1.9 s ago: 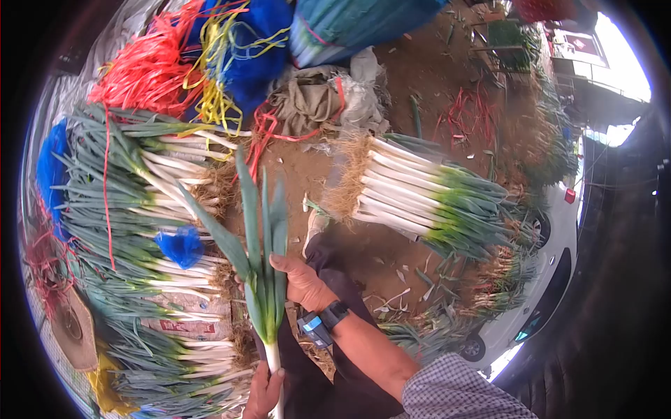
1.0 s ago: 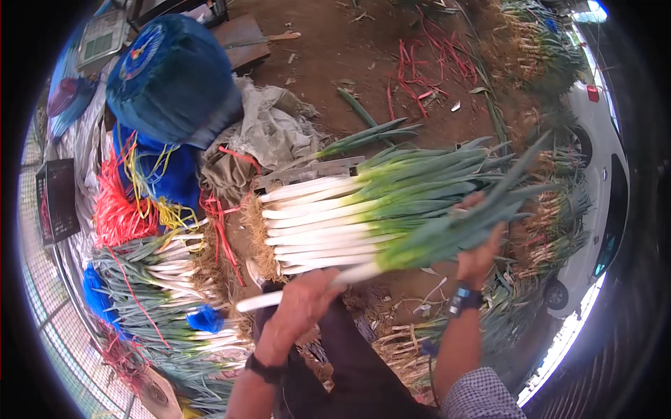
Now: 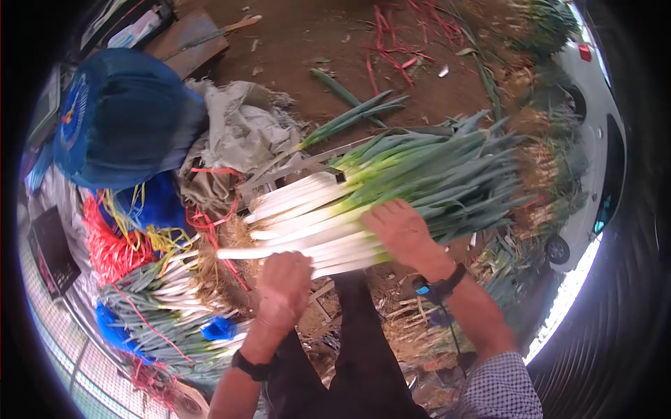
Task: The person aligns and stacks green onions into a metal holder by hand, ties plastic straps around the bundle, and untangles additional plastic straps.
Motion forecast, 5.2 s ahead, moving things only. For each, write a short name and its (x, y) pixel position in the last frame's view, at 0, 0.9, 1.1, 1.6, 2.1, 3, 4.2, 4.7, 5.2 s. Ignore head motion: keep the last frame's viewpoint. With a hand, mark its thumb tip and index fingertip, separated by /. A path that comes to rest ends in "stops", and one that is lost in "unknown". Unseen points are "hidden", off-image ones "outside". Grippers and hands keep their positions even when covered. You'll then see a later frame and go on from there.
green onion with trimmed root: (354, 225) (398, 164) (387, 178) (364, 194) stops
left hand: (311, 272)/(310, 260) (350, 225)/(348, 213) (346, 225)/(346, 211) (342, 229)/(340, 216) (299, 214)/(293, 207) (297, 210)/(290, 206) (307, 209)/(292, 196) stops
right hand: (381, 228)/(370, 219) (412, 168)/(404, 156) (400, 182)/(394, 171) (374, 197)/(369, 186) (372, 196)/(372, 187) (443, 145)/(446, 148) (462, 141)/(458, 133) (478, 118)/(473, 111) (455, 144)/(451, 129)

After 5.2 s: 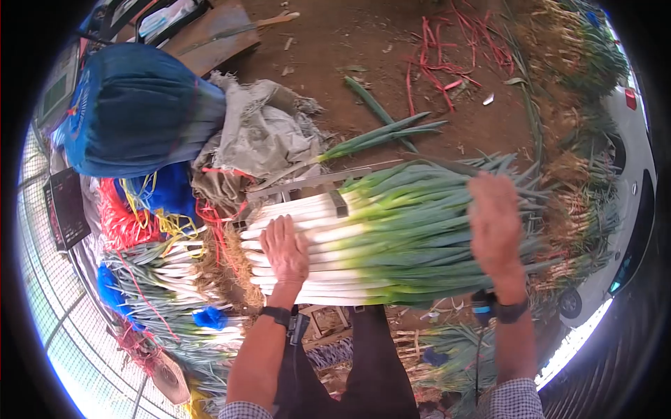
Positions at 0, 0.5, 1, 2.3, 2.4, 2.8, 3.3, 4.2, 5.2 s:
curved green onion with roots: (330, 154) (330, 154) (328, 153) (337, 127) (358, 118) (383, 203) (371, 216) (356, 226) (362, 226)
left hand: (301, 234)/(286, 217) (302, 236)/(286, 216) (306, 239)/(288, 217) (299, 239)/(284, 217) (297, 241)/(284, 220) (296, 260)/(293, 239) (294, 263)/(291, 247) (300, 225)/(286, 211) (317, 230)/(296, 206)
right hand: (476, 205)/(475, 185) (367, 138)/(370, 132) (332, 155)/(329, 148) (335, 128)/(330, 125) (356, 122)/(347, 114) (391, 213)/(377, 197) (370, 223)/(366, 213) (353, 236)/(352, 216) (347, 243)/(353, 216)

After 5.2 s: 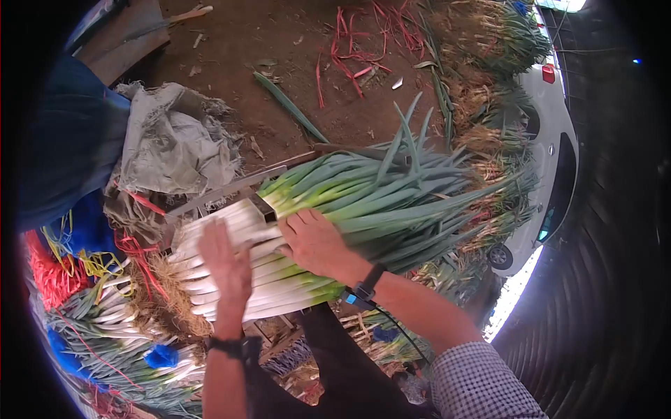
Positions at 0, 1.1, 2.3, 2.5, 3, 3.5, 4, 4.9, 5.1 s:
torn green onion leaf: hidden hidden (368, 230) (434, 231) hidden hidden hidden hidden hidden
left hand: (248, 243)/(222, 222) (270, 235)/(243, 219) (285, 250)/(249, 220) (284, 249)/(249, 220) (284, 250)/(251, 220) (283, 251)/(254, 224) (287, 251)/(254, 224) (284, 244)/(251, 219) (281, 246)/(250, 223)
right hand: (284, 250)/(284, 222) (402, 212)/(409, 194) (366, 233)/(375, 234) (436, 192)/(428, 200) (541, 228)/(545, 220) (358, 195)/(367, 186) (395, 202)/(401, 175) (405, 194)/(406, 172) (417, 185)/(418, 165)

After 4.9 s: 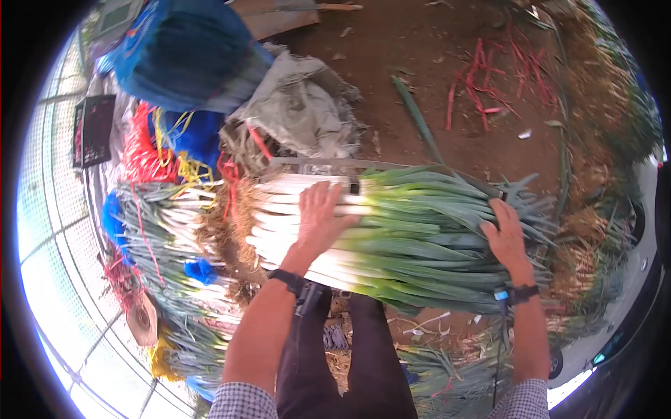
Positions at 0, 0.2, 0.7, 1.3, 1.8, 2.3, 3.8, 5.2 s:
tangled red plastic strap: (231, 173) (231, 173) (231, 173) (231, 173) (231, 173) (231, 173) (231, 173) (206, 197)
left hand: (355, 218)/(338, 184) (352, 218)/(335, 186) (320, 210)/(300, 182) (260, 201)/(238, 195) (266, 205)/(250, 188) (265, 208)/(255, 192) (255, 221)/(243, 213) (139, 273)/(144, 272)
right hand: (486, 225)/(495, 204) (497, 212)/(503, 190) (359, 228)/(366, 193) (356, 231)/(362, 193) (363, 228)/(366, 191) (300, 231)/(285, 203) (274, 210)/(273, 186) (272, 208)/(274, 183)

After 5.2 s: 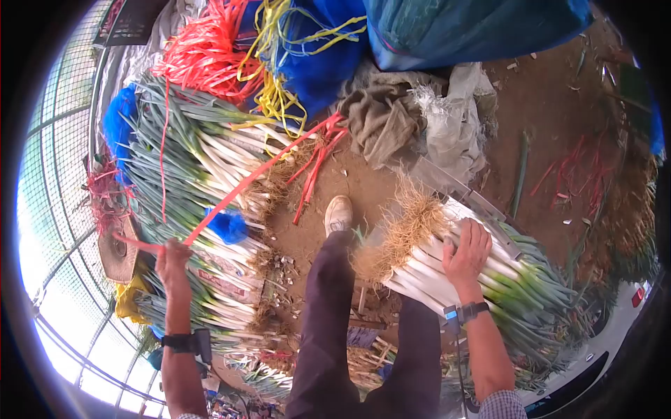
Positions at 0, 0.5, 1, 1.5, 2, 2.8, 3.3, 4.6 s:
tangled red plastic strap: (288, 149) (259, 76) (302, 132) (321, 135) stops
long red plastic strap: (164, 147) (164, 147) (164, 147) (164, 147) (164, 147) (164, 147) (164, 147) (163, 164)
right hand: (449, 241)/(468, 219) (450, 243)/(469, 222) (451, 242)/(468, 219) (452, 242)/(467, 224) (458, 245)/(470, 229) (406, 271)/(416, 264) (391, 261)/(403, 254) (178, 121)/(175, 114)

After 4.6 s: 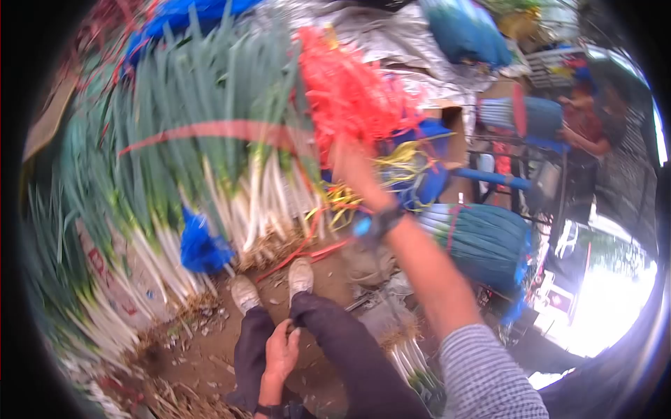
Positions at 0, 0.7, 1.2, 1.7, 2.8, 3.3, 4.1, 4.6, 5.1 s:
long red plastic strap: (231, 130) (334, 368) (338, 408) (368, 415) (385, 377) (388, 374) (319, 407) (293, 372) (302, 369)
left hand: (296, 332)/(289, 321) (311, 295)/(319, 294) (376, 405)/(371, 408) outside (366, 341)/(359, 334) (387, 351)/(383, 348) (416, 350)/(410, 339) (417, 336)/(414, 335) (414, 332)/(411, 326)
right hand: (340, 157)/(339, 144) (362, 396)/(357, 396) outside (385, 410)/(379, 409) (402, 369)/(398, 367) (405, 373)/(399, 370) (328, 415)/(330, 415) (341, 361)/(338, 359) (347, 357)/(347, 355)

